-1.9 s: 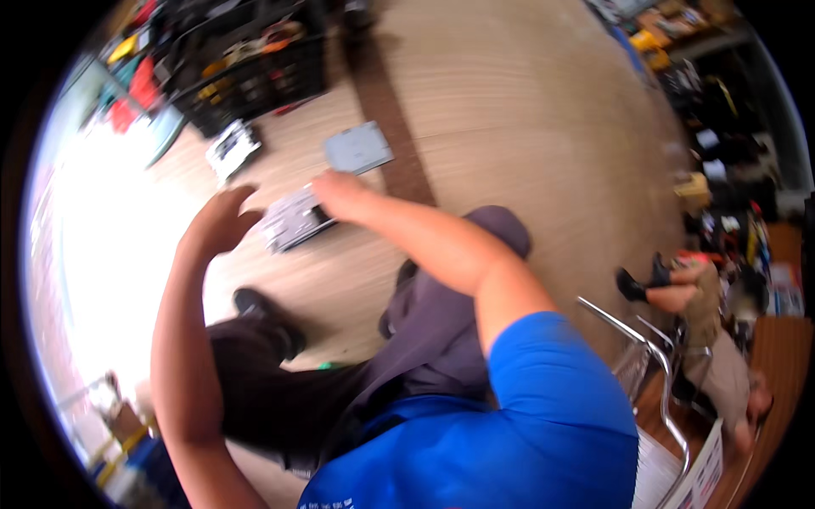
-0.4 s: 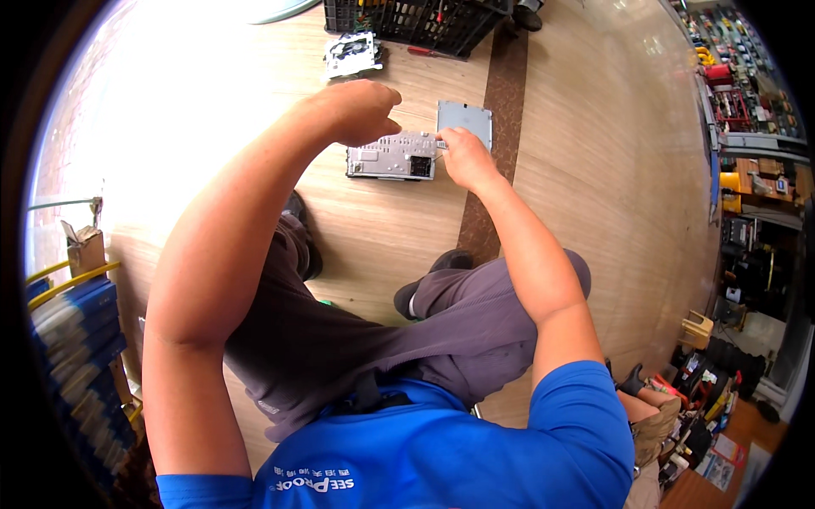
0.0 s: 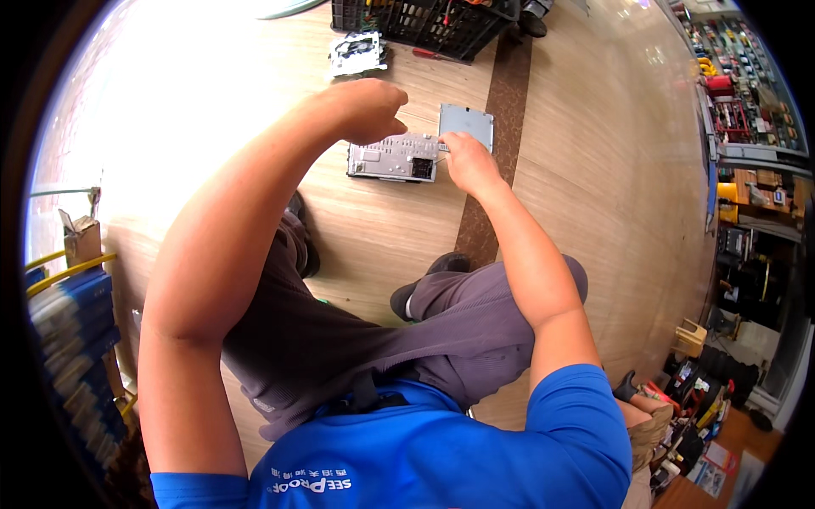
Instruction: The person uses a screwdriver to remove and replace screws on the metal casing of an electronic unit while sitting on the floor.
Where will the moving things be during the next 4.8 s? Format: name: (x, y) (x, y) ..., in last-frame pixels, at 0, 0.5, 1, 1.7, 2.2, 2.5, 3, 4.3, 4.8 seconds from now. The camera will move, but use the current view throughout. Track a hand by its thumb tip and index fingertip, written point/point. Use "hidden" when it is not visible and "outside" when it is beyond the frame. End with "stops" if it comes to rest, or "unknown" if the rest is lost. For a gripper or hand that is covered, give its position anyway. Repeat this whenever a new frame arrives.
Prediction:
green-handled screwdriver: (444, 148) (447, 146) (445, 147) (443, 146) (451, 145) (460, 131) (469, 131) (428, 153) (423, 154)
left hand: (400, 126)/(392, 109) (403, 129)/(392, 110) (397, 128)/(396, 102) (398, 127)/(397, 101) (395, 128)/(395, 101) (398, 140)/(407, 115) (420, 143)/(420, 136) (401, 115)/(409, 117) (401, 117)/(413, 118)
right hand: (446, 152)/(446, 144) (446, 150)/(448, 139) (444, 150)/(446, 141) (452, 155)/(444, 141) (454, 146)/(446, 132) (459, 134)/(456, 113) (470, 130)/(469, 110) (430, 155)/(432, 149) (428, 158)/(428, 152)

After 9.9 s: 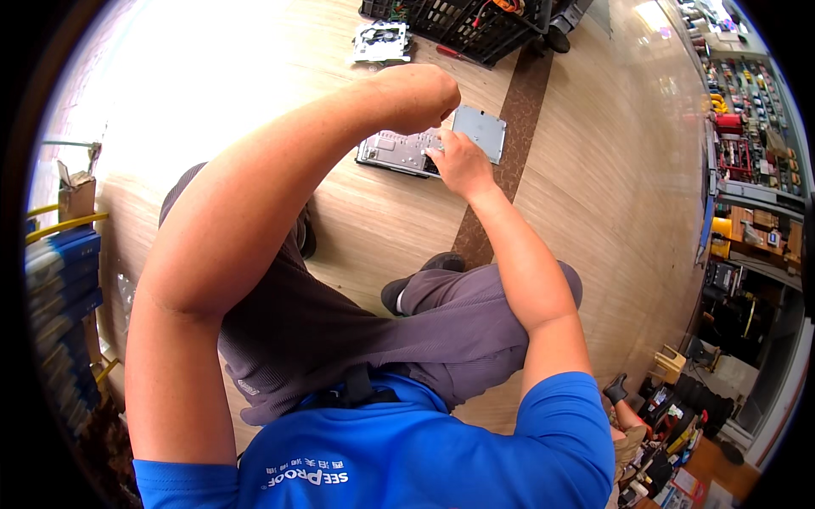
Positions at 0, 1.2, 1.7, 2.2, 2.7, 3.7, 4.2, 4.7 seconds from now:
green-handled screwdriver: (437, 145) (436, 145) (435, 143) (466, 124) (486, 124) (484, 143) (495, 132) (494, 131)
right hand: (437, 148)/(443, 142) (442, 151)/(439, 138) (443, 150)/(435, 138) (472, 121)/(471, 106) (495, 121)/(497, 105) (502, 111)/(489, 100) (473, 112)/(471, 103) (474, 113)/(471, 112)

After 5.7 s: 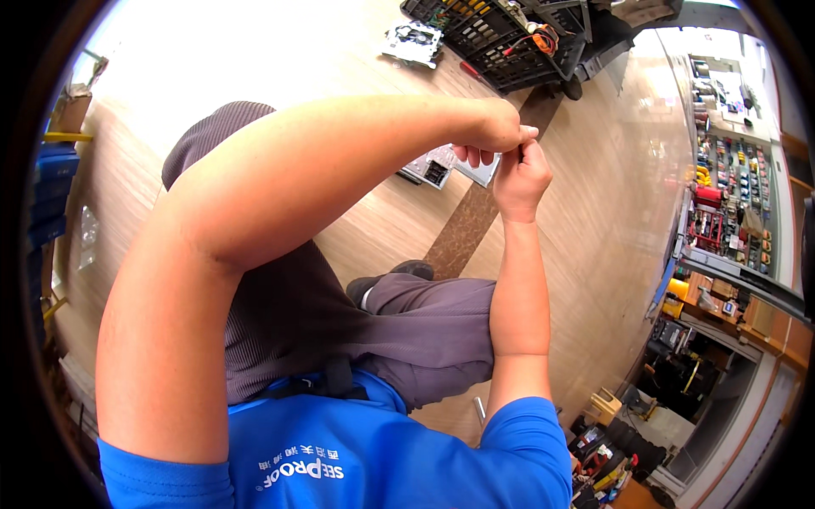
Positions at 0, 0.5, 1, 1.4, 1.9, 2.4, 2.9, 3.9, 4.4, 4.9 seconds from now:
green-handled screwdriver: (520, 155) (488, 228) (463, 206) (458, 199) (454, 208) (452, 211) (499, 177) (473, 170) stops
left hand: (538, 134)/(499, 156) (525, 132)/(492, 122) (471, 131)/(455, 114) (464, 139)/(459, 119) (464, 137)/(458, 118) (461, 136)/(449, 118) (475, 134)/(463, 113) (461, 137)/(448, 116) stops
right hand: (511, 138)/(510, 140) (489, 188)/(490, 192) (464, 173)/(465, 176) (460, 168)/(464, 170) (460, 173)/(461, 173) (461, 175)/(461, 176) (498, 163)/(499, 162) (473, 167)/(476, 165) stops

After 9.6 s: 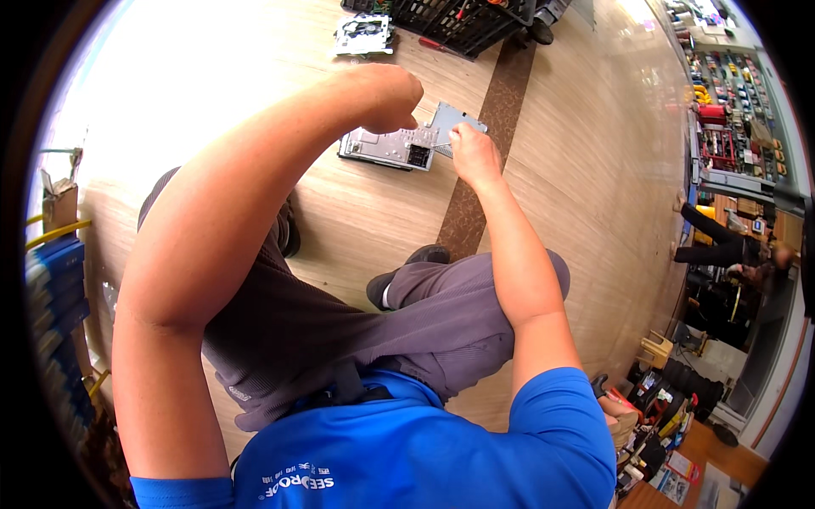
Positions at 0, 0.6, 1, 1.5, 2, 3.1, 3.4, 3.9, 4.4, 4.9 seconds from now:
green-handled screwdriver: (450, 144) (451, 141) (452, 141) (451, 142) (448, 144) (459, 120) (464, 121) (449, 125) (473, 111) (473, 120)
left hand: (409, 126)/(396, 107) (412, 125)/(399, 108) (413, 127)/(400, 108) (413, 126)/(400, 108) (411, 130)/(400, 109) (398, 122)/(409, 102) (406, 123)/(410, 110) (422, 102)/(412, 98) (471, 88)/(456, 109) (471, 95)/(455, 121)
right hand: (452, 140)/(454, 133) (451, 136)/(452, 125) (452, 136)/(453, 124) (451, 140)/(451, 123) (451, 143)/(453, 135) (464, 124)/(464, 113) (471, 127)/(470, 116) (458, 135)/(459, 130) (458, 110)/(460, 99) (460, 110)/(466, 102)

